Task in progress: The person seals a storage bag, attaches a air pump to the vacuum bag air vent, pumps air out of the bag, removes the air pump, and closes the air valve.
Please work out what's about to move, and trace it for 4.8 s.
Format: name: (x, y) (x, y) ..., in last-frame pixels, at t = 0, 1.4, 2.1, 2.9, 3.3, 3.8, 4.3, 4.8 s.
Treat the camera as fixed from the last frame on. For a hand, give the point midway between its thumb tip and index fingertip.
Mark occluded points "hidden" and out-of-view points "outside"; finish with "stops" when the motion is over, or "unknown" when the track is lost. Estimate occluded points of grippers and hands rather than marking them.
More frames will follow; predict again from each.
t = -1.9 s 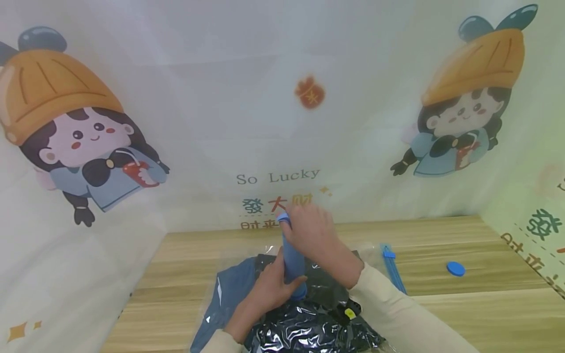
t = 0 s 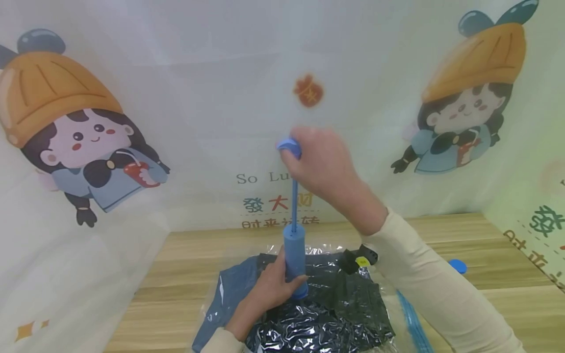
right hand: (283, 155) (279, 212) (281, 161) (284, 168) (278, 202) (280, 215) (282, 201) (281, 179)

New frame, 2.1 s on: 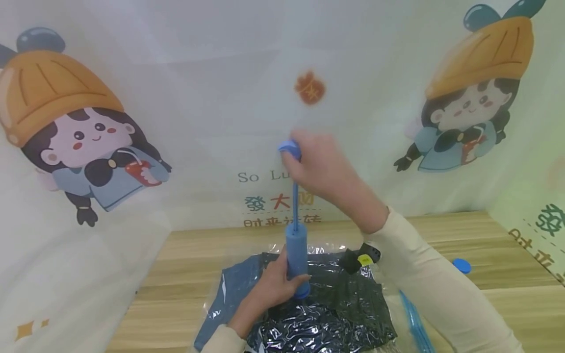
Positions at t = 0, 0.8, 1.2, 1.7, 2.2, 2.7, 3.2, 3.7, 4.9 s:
left hand: (295, 251) (296, 251) (295, 250) (295, 250) (295, 250) (295, 253) (295, 252) (294, 251) (281, 279)
right hand: (283, 160) (285, 167) (280, 201) (282, 214) (284, 200) (282, 178) (282, 194) (280, 213) (283, 238)

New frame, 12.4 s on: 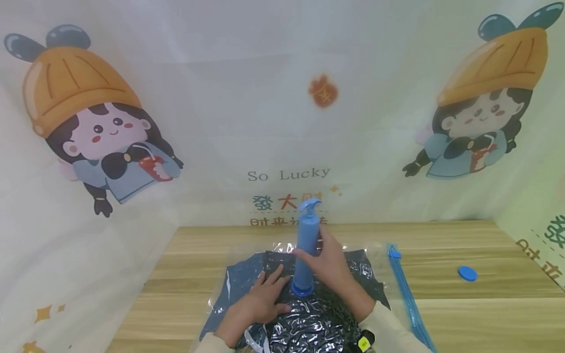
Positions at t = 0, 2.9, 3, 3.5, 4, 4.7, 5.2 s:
blue hand air pump: (306, 249) (434, 293) stops
round blue valve cap: (468, 274) (456, 262) (450, 258) (406, 247) (365, 253) (317, 269) (300, 284)
right hand: (293, 232) (434, 256) (427, 253) (386, 243) (348, 249) (304, 264) (290, 277)

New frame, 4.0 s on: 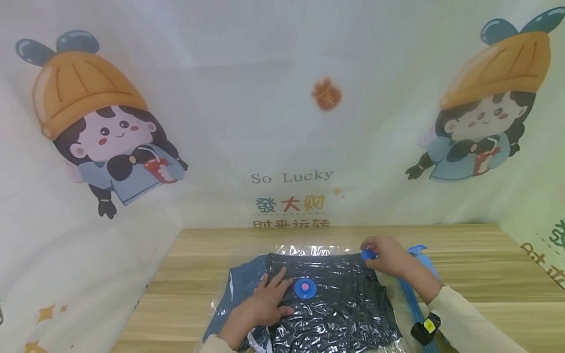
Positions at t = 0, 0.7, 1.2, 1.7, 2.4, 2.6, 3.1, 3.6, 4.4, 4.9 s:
round blue valve cap: (368, 255) (320, 270) (304, 286) stops
right hand: (351, 251) (307, 266) (293, 279) stops

